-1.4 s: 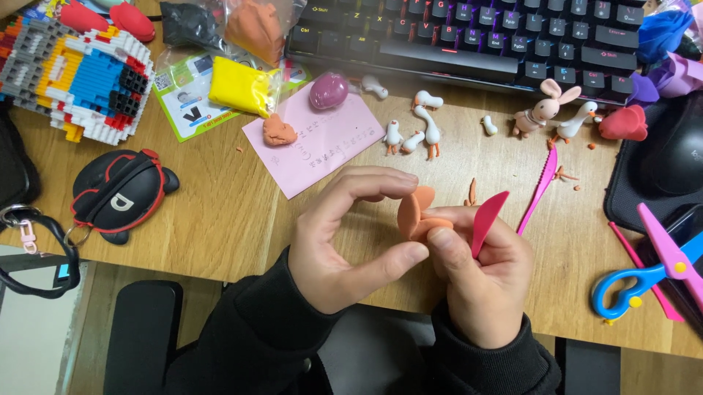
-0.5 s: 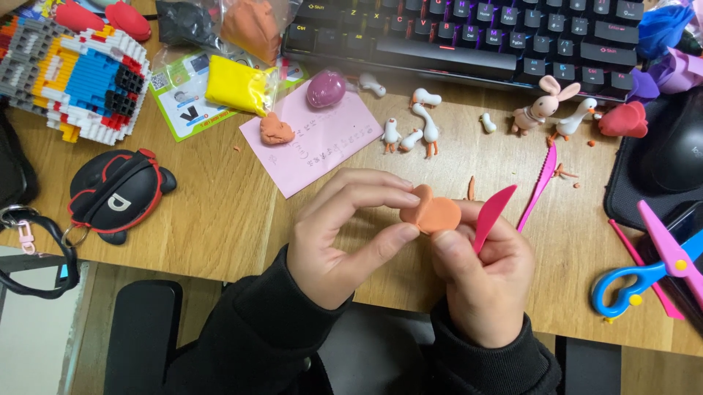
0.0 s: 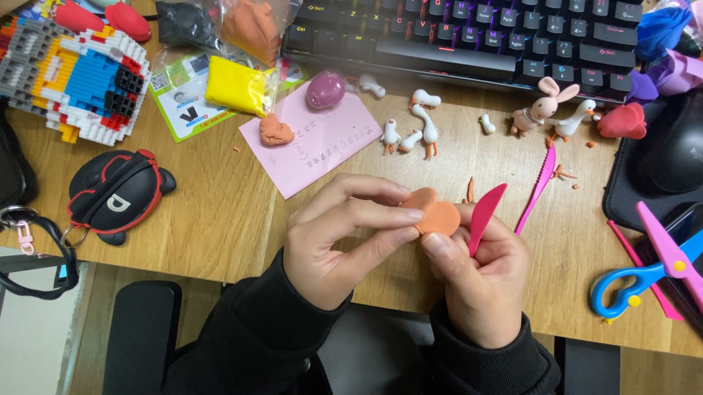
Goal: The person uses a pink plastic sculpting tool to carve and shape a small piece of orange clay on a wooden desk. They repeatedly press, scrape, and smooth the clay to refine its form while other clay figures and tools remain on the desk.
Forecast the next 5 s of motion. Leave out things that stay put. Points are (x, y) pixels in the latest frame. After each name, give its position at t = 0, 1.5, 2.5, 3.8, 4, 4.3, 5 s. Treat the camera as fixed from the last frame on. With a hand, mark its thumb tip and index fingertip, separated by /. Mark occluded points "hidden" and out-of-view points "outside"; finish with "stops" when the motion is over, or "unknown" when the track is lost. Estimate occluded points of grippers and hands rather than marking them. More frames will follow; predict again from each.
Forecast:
small orange clay chair: (432, 214) (432, 212) (419, 213) (404, 224) (405, 223) (403, 229) (403, 221)
smooth pink plastic sculpting knife: (475, 240) (469, 238) (463, 248) (489, 241) (480, 261) (479, 265) (533, 225)
left hand: (409, 228)/(412, 219) (402, 223)/(421, 195) (399, 214)/(401, 202) (395, 246)/(409, 225) (392, 245)/(410, 216) (388, 236)/(409, 226) (423, 248)/(401, 234)
right hand: (432, 238)/(435, 208) (431, 234)/(426, 203) (411, 235)/(418, 215) (445, 233)/(454, 208) (416, 256)/(435, 225) (415, 257)/(429, 223) (523, 247)/(508, 226)

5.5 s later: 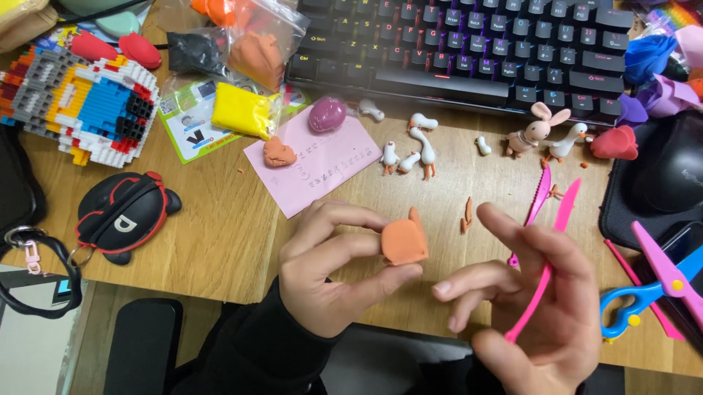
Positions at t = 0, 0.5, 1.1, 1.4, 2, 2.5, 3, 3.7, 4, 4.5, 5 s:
small orange clay chair: (404, 240) (415, 231) (433, 241) (434, 242) (424, 245) (419, 247) (419, 248) (421, 249) (419, 244) (405, 235) (392, 271)
smooth pink plastic sculpting knife: (547, 269) (530, 283) (524, 274) (525, 274) (546, 282) (542, 317) (541, 317) (543, 323) (572, 309) (462, 223) (462, 223)
left hand: (419, 265)/(400, 249) (423, 252)/(409, 243) (428, 265)/(419, 252) (432, 263)/(421, 252) (424, 269)/(413, 252) (416, 274)/(406, 256) (418, 276)/(408, 258) (419, 275)/(409, 257) (418, 266)/(405, 253) (405, 252)/(397, 241) (398, 289)/(393, 281)
right hand: (474, 324)/(530, 233) (560, 283)/(496, 271) (552, 264)/(508, 286) (551, 259)/(516, 287) (553, 289)/(531, 295) (577, 320)/(528, 326) (575, 320)/(524, 325) (576, 332)/(526, 336) (604, 311)/(548, 316) (498, 265)/(482, 225) (427, 294)/(437, 253)

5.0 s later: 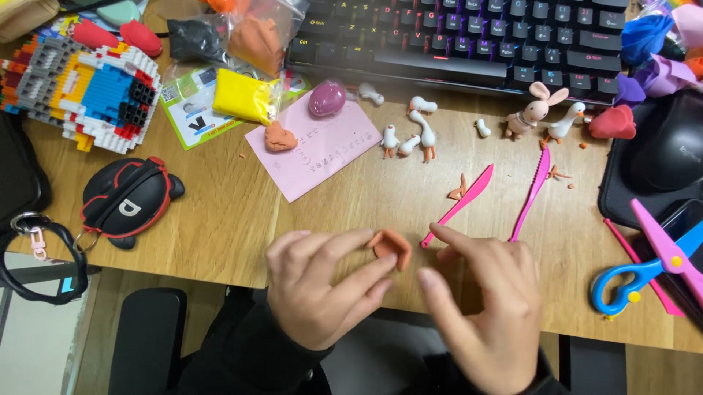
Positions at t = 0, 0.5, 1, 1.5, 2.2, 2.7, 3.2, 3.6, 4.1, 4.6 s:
small orange clay chair: (391, 248) (399, 242) (400, 236) (399, 236) (403, 229) (403, 228) (403, 228) (407, 228) (408, 229) (399, 239)
left hand: (397, 265)/(392, 257) (382, 265)/(373, 236) (378, 249)/(387, 225) (380, 242)/(391, 221) (401, 226)/(401, 219) (400, 220)/(403, 216) (400, 220)/(403, 219) (402, 225)/(404, 217) (399, 230)/(405, 216) (375, 244)/(386, 224)
right hand: (425, 269)/(435, 230) (418, 241)/(425, 213) (414, 234)/(425, 208) (413, 235)/(412, 217) (409, 236)/(413, 218) (414, 236)/(414, 219) (411, 238)/(415, 223) (408, 232)/(417, 223) (406, 233)/(409, 221) (416, 240)/(408, 221)

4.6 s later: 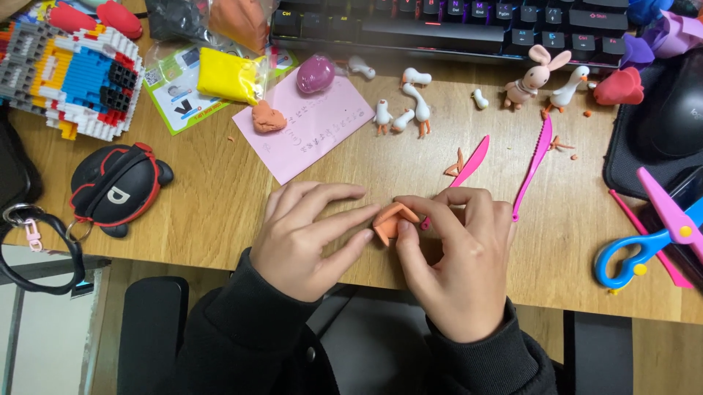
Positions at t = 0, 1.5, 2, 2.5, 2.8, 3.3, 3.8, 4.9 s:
left hand: (369, 228)/(379, 207) (383, 245)/(404, 193) (389, 239)/(403, 195) (390, 236)/(396, 195) (391, 238)/(398, 195) (384, 247)/(388, 197) (378, 242)/(387, 200) (384, 246)/(389, 195)
right hand: (411, 222)/(402, 203) (408, 262)/(408, 232) (403, 266)/(412, 226) (407, 262)/(413, 227) (410, 258)/(417, 223) (392, 242)/(400, 224) (395, 239)/(397, 228) (395, 244)/(405, 228)

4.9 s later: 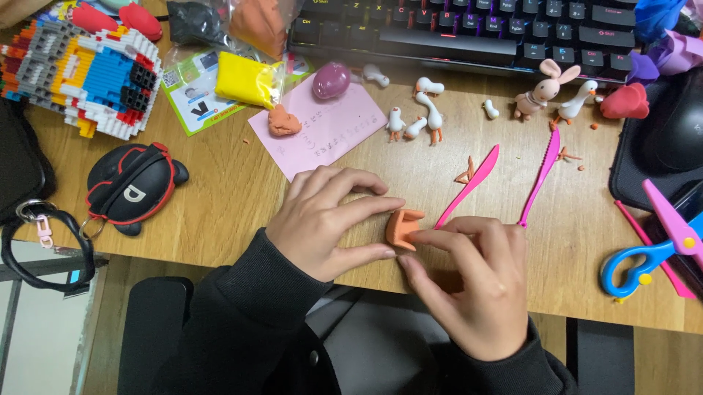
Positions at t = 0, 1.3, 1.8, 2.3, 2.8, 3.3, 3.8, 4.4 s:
small orange clay chair: (403, 228) (408, 248) (404, 222) (404, 221) (403, 219) (401, 223) stops
left hand: (395, 253)/(400, 202) (407, 264)/(410, 219) (405, 240)/(397, 200) (403, 246)/(402, 197) (400, 246)/(398, 197) (394, 253)/(388, 200) (389, 242)/(383, 215) (386, 242)/(385, 215)
right hand: (406, 251)/(417, 235) (418, 269)/(424, 219) (420, 261)/(437, 206) (417, 253)/(428, 206) (414, 250)/(424, 201) (444, 237)/(436, 199) (420, 221)/(416, 207) (428, 221)/(423, 201)

